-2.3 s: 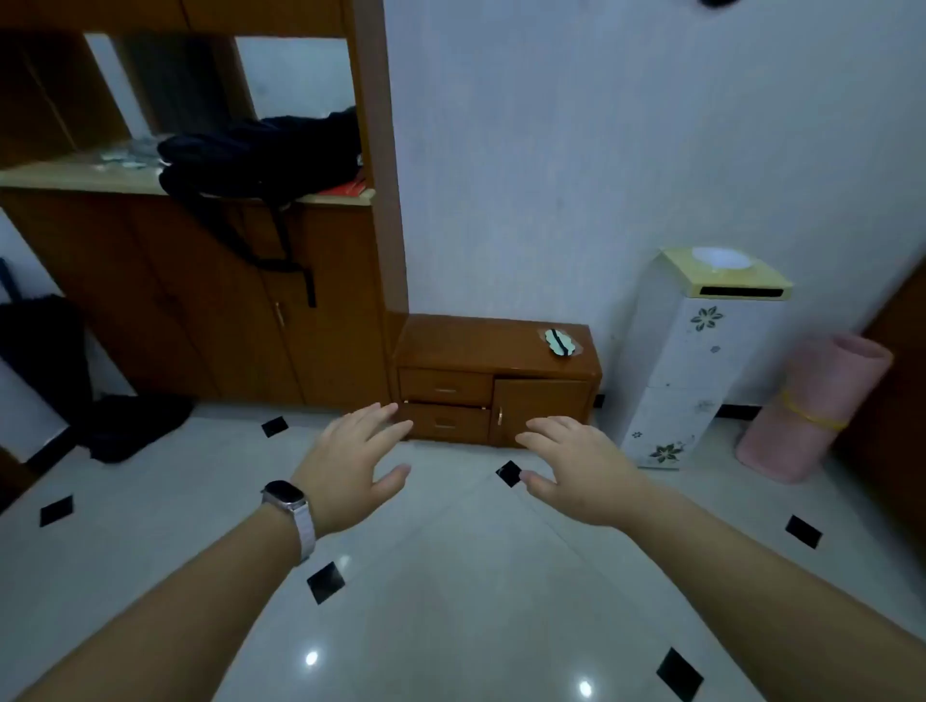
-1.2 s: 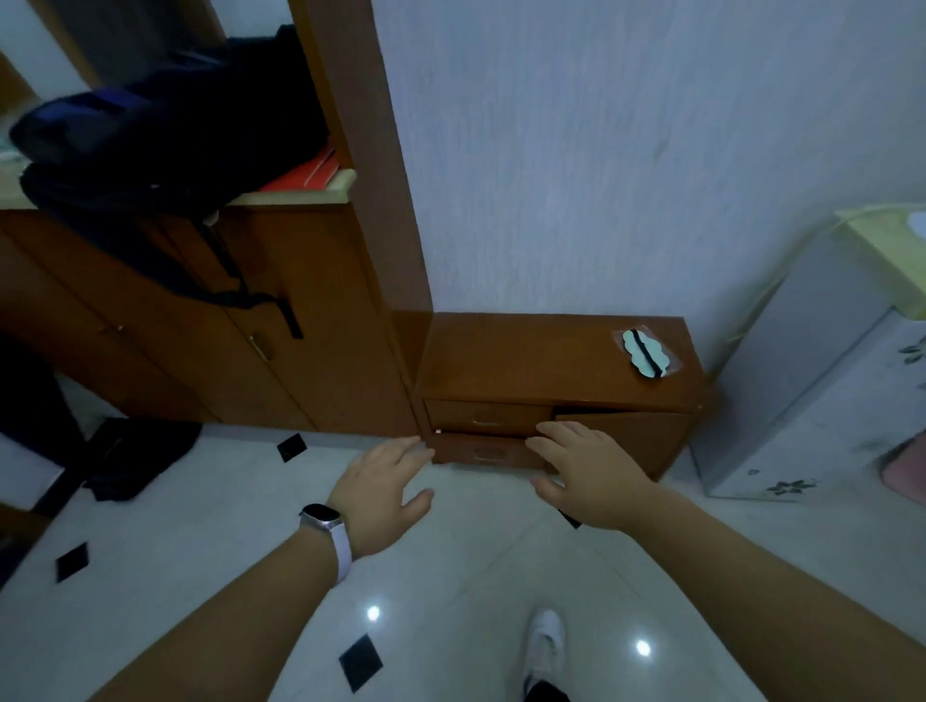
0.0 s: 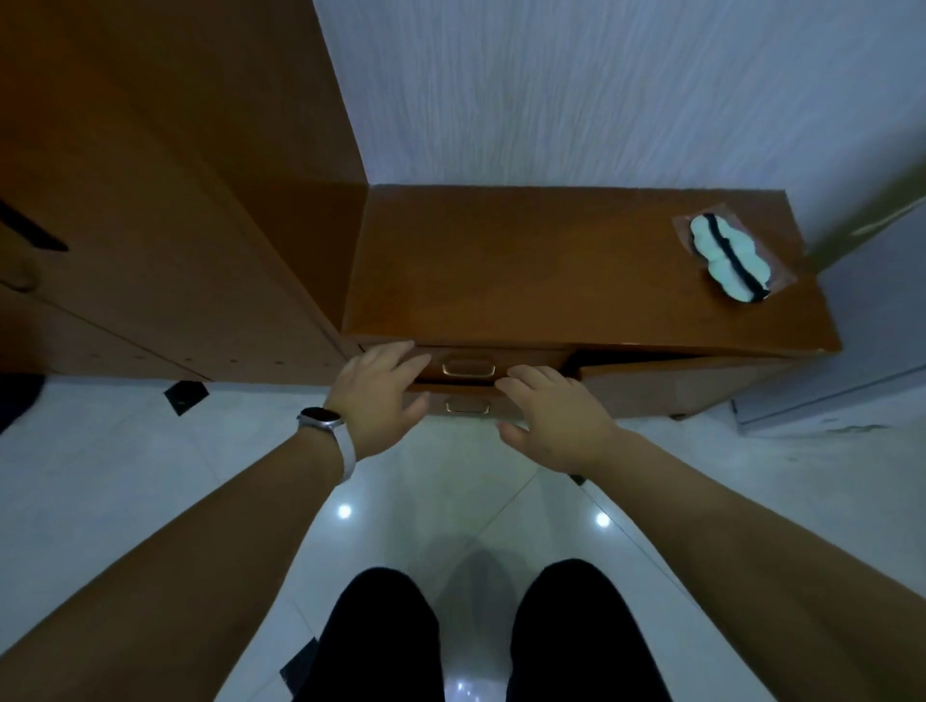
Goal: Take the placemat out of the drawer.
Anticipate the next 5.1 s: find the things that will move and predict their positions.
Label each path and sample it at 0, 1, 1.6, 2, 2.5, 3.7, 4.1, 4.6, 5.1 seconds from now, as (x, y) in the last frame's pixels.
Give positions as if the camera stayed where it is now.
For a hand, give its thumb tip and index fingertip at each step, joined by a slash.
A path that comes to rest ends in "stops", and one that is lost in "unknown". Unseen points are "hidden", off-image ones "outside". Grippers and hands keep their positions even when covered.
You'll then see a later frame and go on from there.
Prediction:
wooden drawer with white sides: (475, 363) (469, 362) (465, 396) (467, 419) (466, 430) stops
blue placemat with pink roses: hidden hidden (455, 458) (455, 458) (455, 458) (466, 426) (469, 430) (453, 437) (441, 439)
left hand: (425, 393)/(423, 354) (435, 364)/(441, 326) (446, 417)/(438, 373) (444, 456)/(439, 420) (442, 472)/(436, 440) (452, 419)/(435, 401) (435, 411)/(415, 415) (415, 402)/(403, 393) (403, 423)/(390, 415)
right hand: (498, 419)/(497, 378) (464, 393)/(461, 375) (459, 456)/(461, 443) (460, 497)/(464, 478) (457, 511)/(456, 486) (492, 428)/(506, 405) (494, 425)/(505, 405) (490, 422)/(506, 394) (477, 416)/(494, 414)

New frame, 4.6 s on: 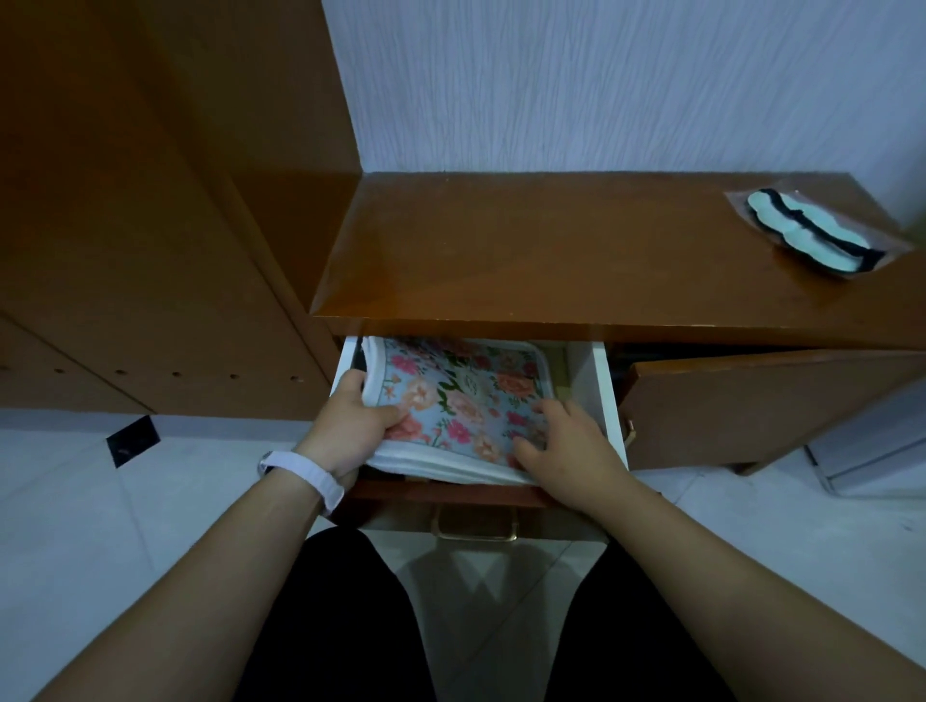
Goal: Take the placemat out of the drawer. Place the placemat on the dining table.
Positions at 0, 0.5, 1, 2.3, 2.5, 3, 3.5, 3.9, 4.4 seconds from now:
blue placemat with pink roses: (460, 407) (439, 414) (429, 428) (523, 470) (526, 467) hidden hidden hidden hidden
left hand: (405, 403)/(389, 388) (386, 431)/(367, 418) (353, 435)/(336, 425) (419, 470)/(409, 438) (421, 470)/(418, 433) (423, 353)/(430, 234) unknown
right hand: (512, 435)/(532, 402) (492, 434)/(514, 439) (499, 445)/(515, 449) (614, 491)/(619, 464) (623, 490)/(632, 460) (881, 458)/outside unknown

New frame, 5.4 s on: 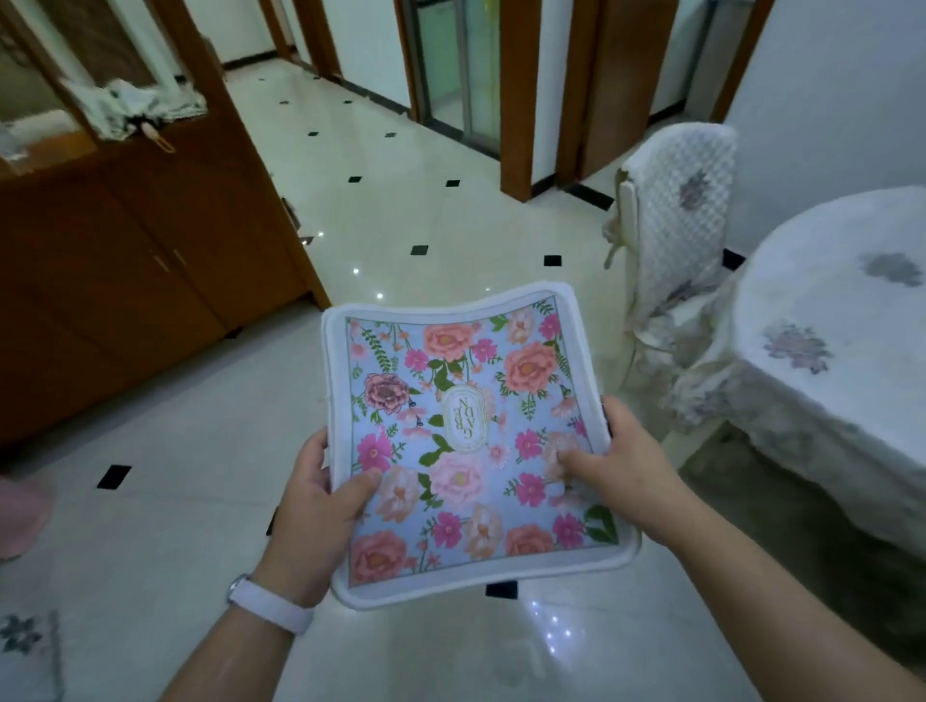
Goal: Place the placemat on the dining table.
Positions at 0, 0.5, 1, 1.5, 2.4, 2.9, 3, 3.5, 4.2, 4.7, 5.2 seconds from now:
blue placemat with pink roses: (469, 441) (571, 358) (602, 259) (697, 276) (879, 318) (898, 335) (891, 338) (880, 340) (898, 333) outside outside
left hand: (374, 474)/(358, 435) (497, 360)/(491, 327) (546, 254)/(551, 232) (647, 252)/(661, 230) (828, 284)/(841, 267) (855, 295)/(872, 282) (844, 298)/(860, 286) (822, 294)/(834, 299) (852, 297)/(869, 292) (907, 340)/outside outside
right hand: (558, 450)/(569, 413) (642, 386)/(658, 359) (649, 284)/(672, 269) (749, 317)/(774, 308) outside outside outside (923, 395)/outside outside outside outside

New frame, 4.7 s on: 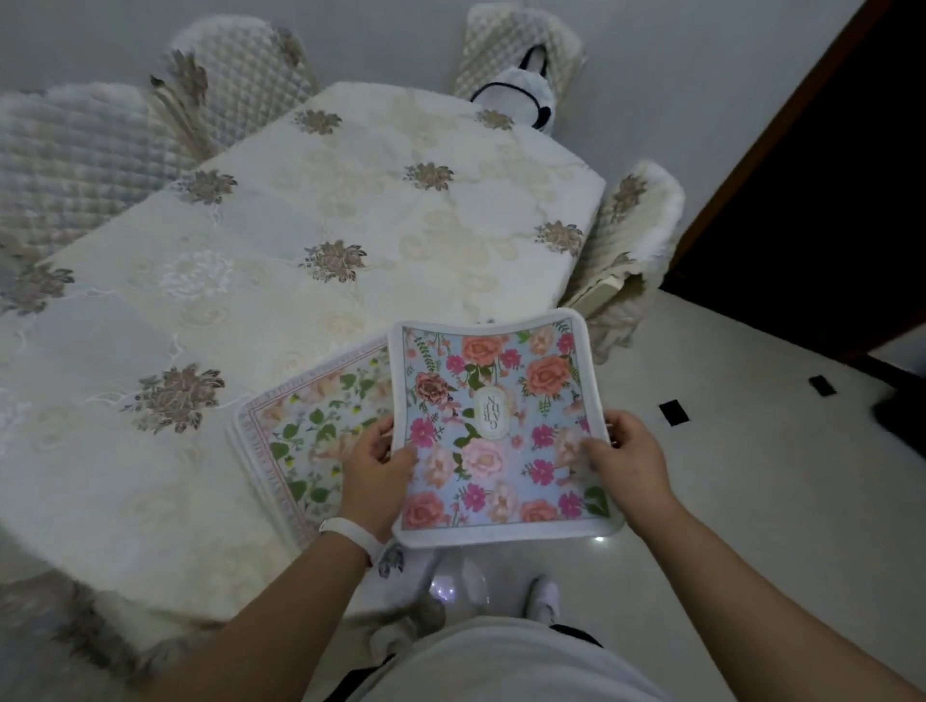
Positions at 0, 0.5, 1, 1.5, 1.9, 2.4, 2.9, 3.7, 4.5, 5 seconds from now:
blue placemat with pink roses: (496, 428) (700, 417) (838, 393) (818, 310) (810, 229) (813, 197) (815, 153) (688, 84) (573, 86) (548, 71)
left hand: (414, 445)/(411, 422) (633, 408)/(627, 398) (777, 363)/(774, 359) (757, 285)/(759, 283) (750, 210)/(755, 206) (770, 180)/(768, 180) (782, 140)/(777, 142) (655, 82)/(652, 83) (560, 106)/(557, 107) (544, 81)/(540, 84)
right hand: (587, 438)/(587, 423) (785, 442)/(794, 431) (919, 441)/outside (895, 345)/(905, 335) (879, 257)/(890, 243) (870, 216)/(877, 208) (858, 166)/(865, 156) (729, 89)/(731, 79) (589, 71)/(588, 61) (554, 61)/(550, 57)

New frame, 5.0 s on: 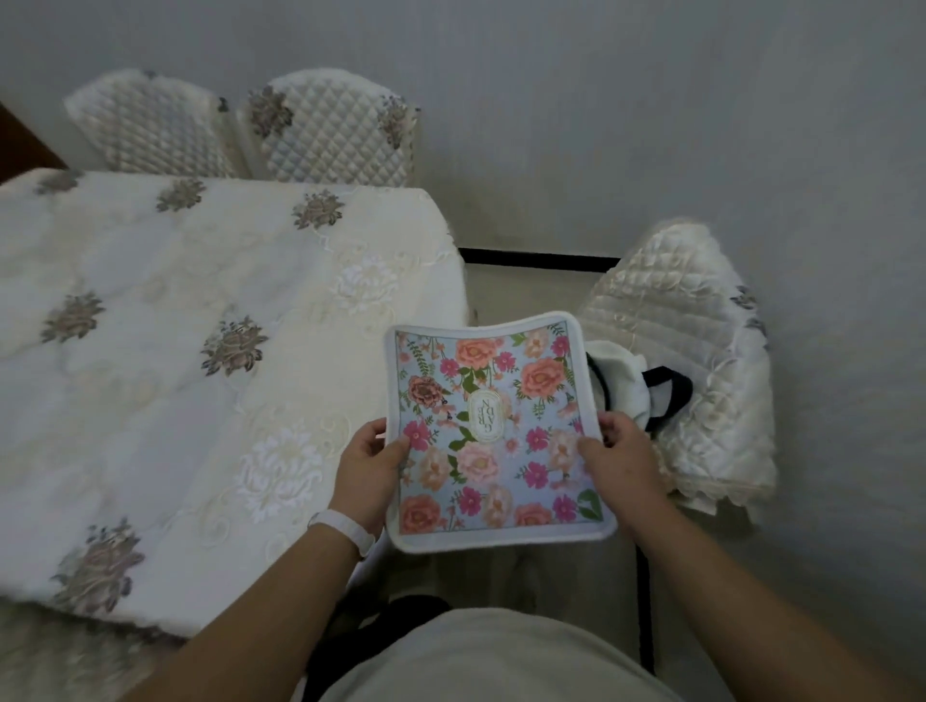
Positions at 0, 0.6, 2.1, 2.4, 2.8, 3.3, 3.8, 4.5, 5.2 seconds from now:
blue placemat with pink roses: (491, 431) (406, 411) (356, 365) (360, 375) (351, 370) stops
left hand: (407, 432)/(406, 427) (326, 434)/(325, 429) (335, 434)/(327, 433) (310, 446)/(299, 449) (337, 390)/(321, 378) (295, 356)/(281, 340) (281, 348)/(264, 333) (311, 364)/(296, 343) (413, 416)/(372, 389)
right hand: (582, 436)/(582, 421) (489, 393)/(484, 382) (395, 296)/(387, 294) (407, 302)/(405, 291) (357, 367)/(346, 344) (300, 355)/(290, 332) (290, 321)/(286, 299) (367, 359)/(364, 330) (397, 383)/(382, 356)

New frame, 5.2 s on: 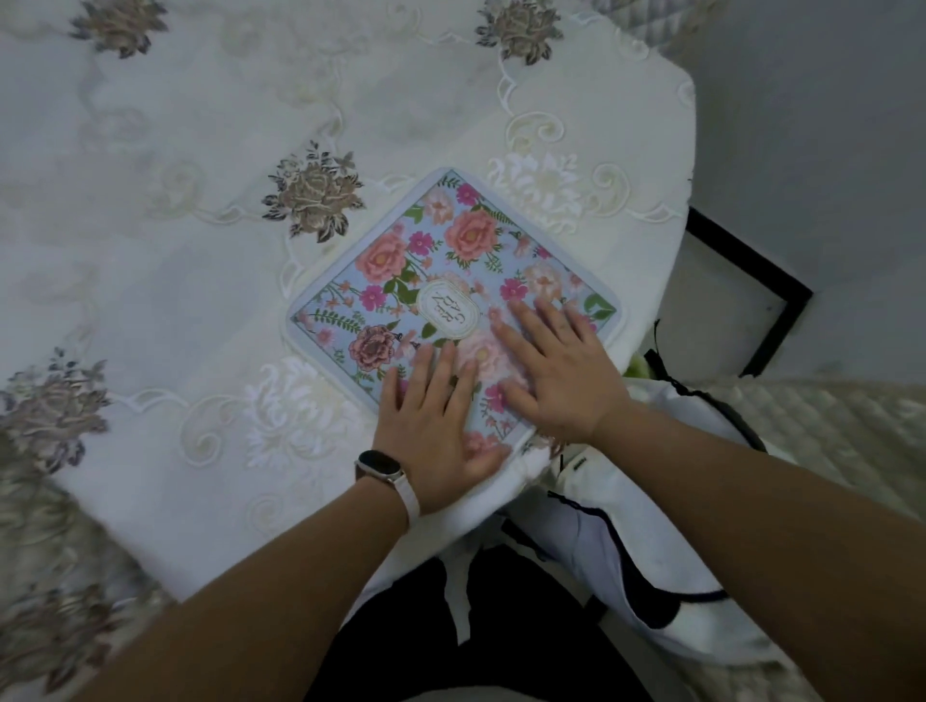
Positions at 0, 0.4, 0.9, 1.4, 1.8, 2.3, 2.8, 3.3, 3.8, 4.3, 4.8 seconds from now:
left hand: (502, 440)/(465, 362) (461, 457)/(421, 390) (347, 533)/(312, 474) outside outside outside outside outside outside outside outside
right hand: (503, 378)/(500, 321) (601, 308)/(609, 260) (554, 339)/(545, 298) (191, 505)/(173, 449) outside outside outside outside outside outside outside

